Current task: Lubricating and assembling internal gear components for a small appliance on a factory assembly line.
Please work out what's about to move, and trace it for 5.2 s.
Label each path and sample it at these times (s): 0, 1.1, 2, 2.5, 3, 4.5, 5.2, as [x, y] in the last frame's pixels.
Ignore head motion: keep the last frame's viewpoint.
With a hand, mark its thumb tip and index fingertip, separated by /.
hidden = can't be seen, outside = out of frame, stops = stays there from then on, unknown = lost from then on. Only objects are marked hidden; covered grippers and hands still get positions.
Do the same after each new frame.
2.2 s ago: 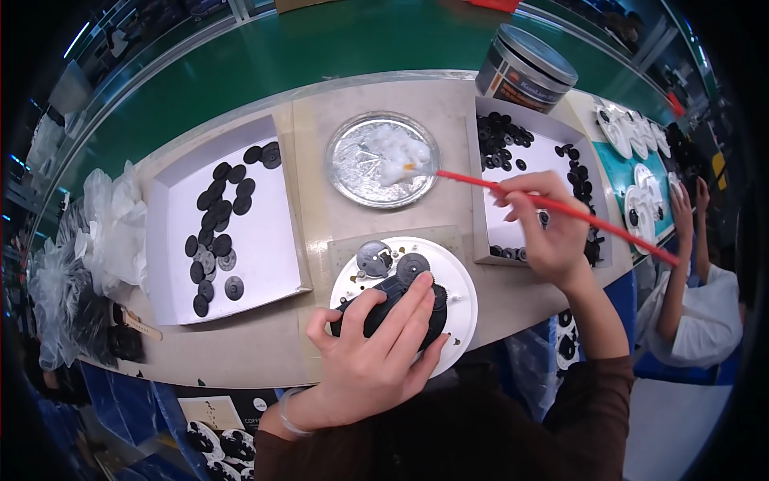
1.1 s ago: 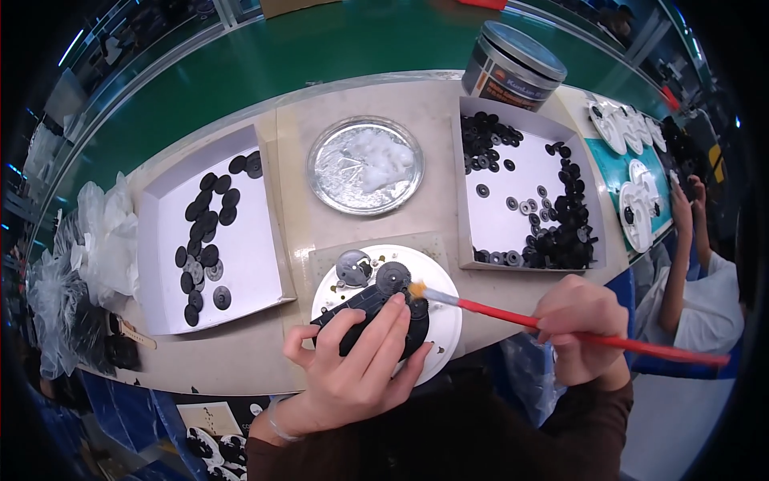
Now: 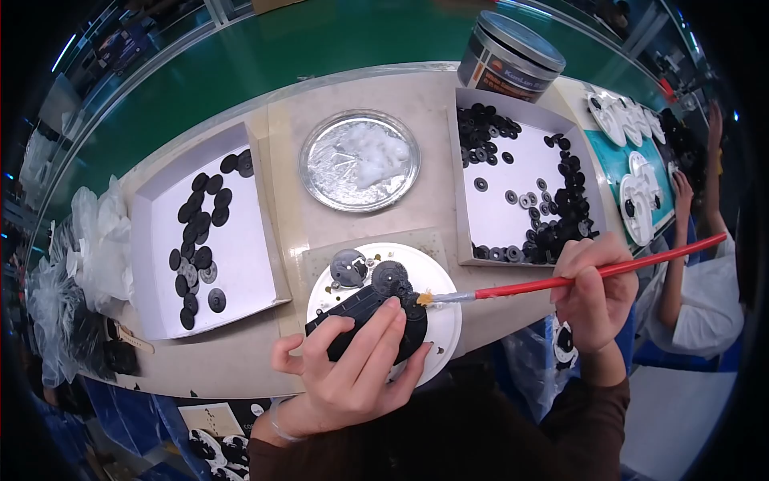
red-handled paintbrush: [574, 279] [458, 198] [446, 207] stops
white round plate with black gear housing: [384, 315] [387, 308] [254, 71] [103, 157] stops
white round plate with black gear housing: hidden hidden hidden hidden [248, 453] [336, 353] [386, 307]
left hand: [407, 347]/[394, 323] [414, 346]/[393, 325] [243, 64]/[236, 58] [84, 395]/[85, 398] [243, 444]/[245, 454] [348, 391]/[322, 366] [406, 350]/[399, 323]
right hand: [584, 267]/[572, 271] [547, 168]/[524, 169] [645, 240]/[639, 239] [628, 242]/[619, 241] [616, 224]/[603, 220] [535, 296]/[520, 292] [452, 289]/[443, 247]

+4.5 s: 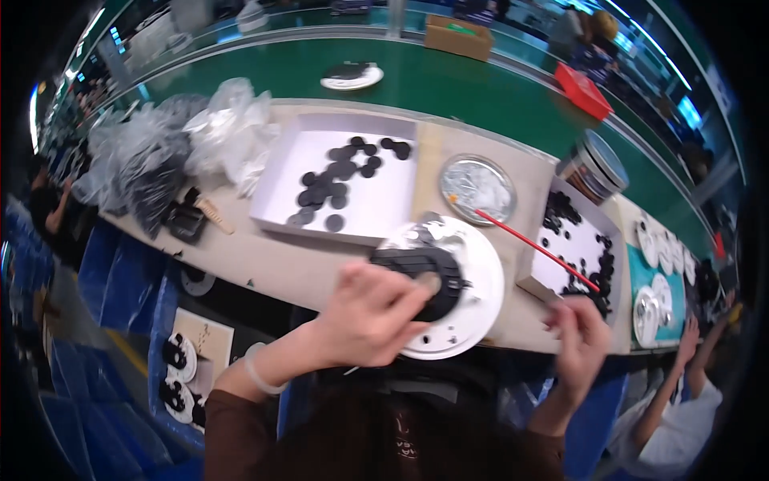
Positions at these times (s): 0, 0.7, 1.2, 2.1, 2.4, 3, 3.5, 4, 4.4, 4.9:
white round plate with black gear housing: [435, 286] [465, 285] [462, 289] [466, 300] [465, 286] stops
large black gear: [334, 222] [334, 222] [334, 222] [339, 225] [464, 154] [489, 264] stops
left hand: [421, 324]/[422, 290] [465, 321]/[474, 293] [468, 326]/[469, 301] [479, 323]/[474, 300] [475, 325]/[472, 302] [462, 320]/[476, 265] [466, 319]/[487, 276] [470, 318]/[488, 274] [467, 320]/[488, 277] [464, 319]/[483, 277]
right hand: [565, 306]/[556, 303] [509, 295]/[514, 263] [513, 290]/[511, 266] [345, 232]/[343, 219] [457, 164]/[461, 174] [499, 262]/[499, 273] [496, 265]/[498, 278] [499, 264]/[501, 275] [498, 267]/[501, 277] [623, 262]/[625, 259]

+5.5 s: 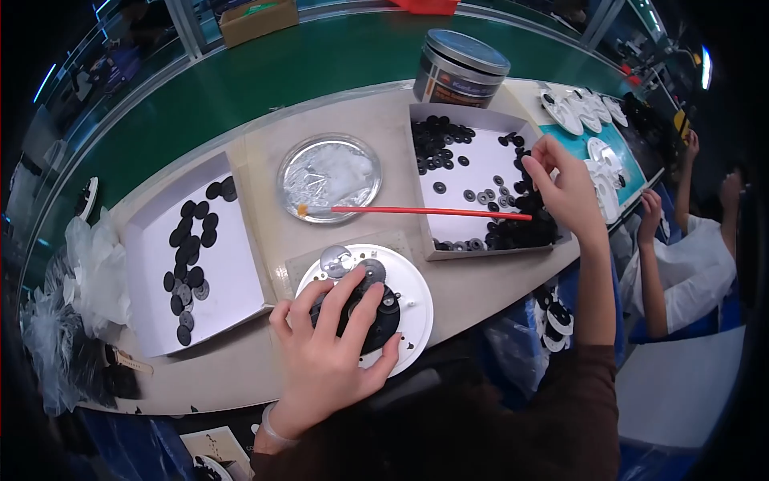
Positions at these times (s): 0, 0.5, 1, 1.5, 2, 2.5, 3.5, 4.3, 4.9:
red-handled paintbrush: [415, 210] [415, 210] [415, 210] [415, 210] [415, 210] [415, 210] [415, 210] [418, 147] [485, 198]
small black gear: [526, 156] [392, 294] [390, 296] [389, 298] [389, 298] [389, 298] hidden hidden hidden
small black gear: hidden hidden hidden [469, 195] [462, 189] [473, 169] [387, 288] hidden hidden
right hand: [523, 170]/[532, 176] [395, 279]/[402, 302] [400, 281]/[421, 298] [485, 190]/[481, 178] [471, 196]/[473, 185] [479, 181]/[481, 172] [388, 290]/[414, 297] [465, 124]/[462, 103] [455, 192]/[450, 184]

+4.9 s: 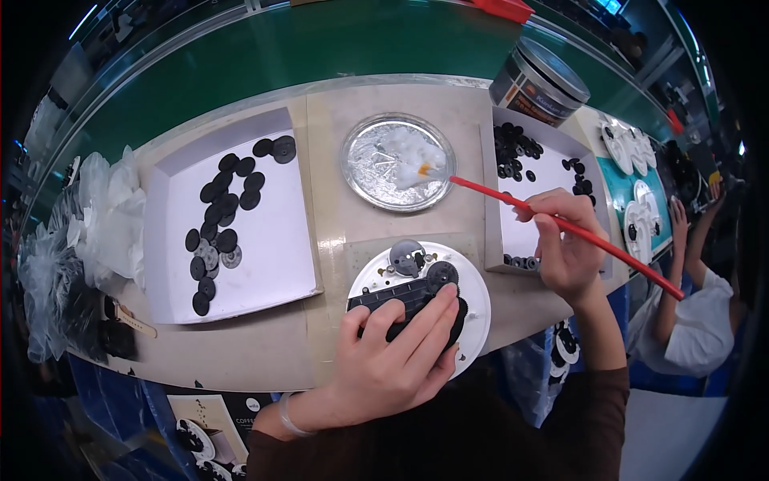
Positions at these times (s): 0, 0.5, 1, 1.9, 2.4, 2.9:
red-handled paintbrush: [555, 220] [555, 165] [601, 257] [567, 371] [581, 312] [586, 317]
left hand: [438, 344]/[449, 307] [435, 343]/[446, 307] [434, 345]/[442, 310] [425, 351]/[430, 318] [429, 349]/[422, 324] [428, 349]/[420, 323]
right hand: [540, 210]/[538, 201] [597, 156]/[583, 159] [655, 250]/[630, 239] [575, 392]/[576, 362] [640, 298]/[613, 292] [634, 302]/[607, 302]

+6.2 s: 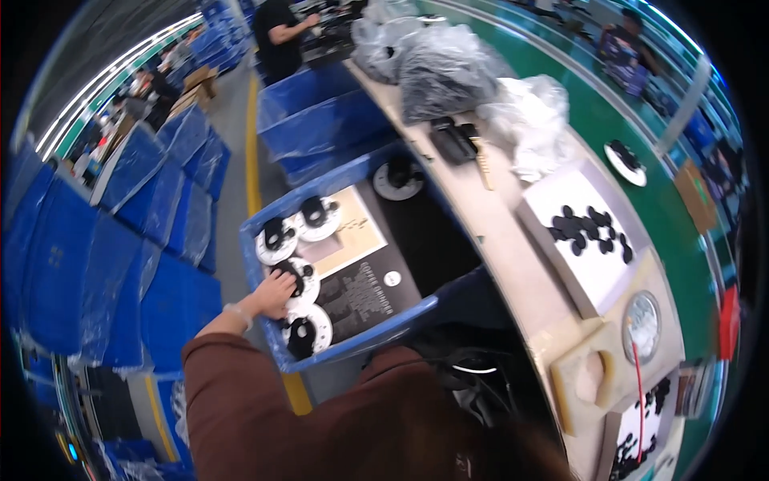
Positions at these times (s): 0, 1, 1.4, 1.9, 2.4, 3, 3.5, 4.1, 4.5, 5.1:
white round plate with black gear housing: [294, 283] [597, 372] [592, 376] [587, 378] [587, 383] [587, 377] [592, 379] [591, 378] [590, 377] hidden
large black gear: hidden [616, 247] [616, 247] [616, 247] [602, 244] [655, 273] [617, 374] stops
left hand: [280, 310]/[289, 289] [575, 400]/[591, 369] [580, 403]/[588, 380] [580, 411]/[585, 390] [577, 413]/[585, 394] [576, 412]/[585, 392] [575, 406]/[606, 380] stops

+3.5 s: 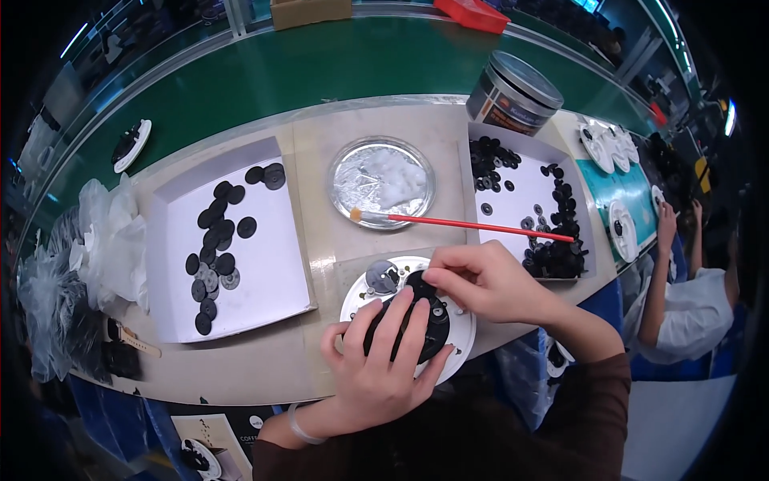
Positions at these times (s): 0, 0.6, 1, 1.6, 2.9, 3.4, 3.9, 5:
small black gear: hidden hidden hidden [556, 194] [482, 281] [473, 288] [440, 319] [448, 306]
right hand: [432, 277]/[439, 289] [429, 279]/[444, 299] [472, 251]/[480, 264] [564, 197]/[563, 189] [486, 285]/[465, 279] [480, 284]/[450, 258] [457, 321]/[432, 274] [454, 295]/[458, 309]

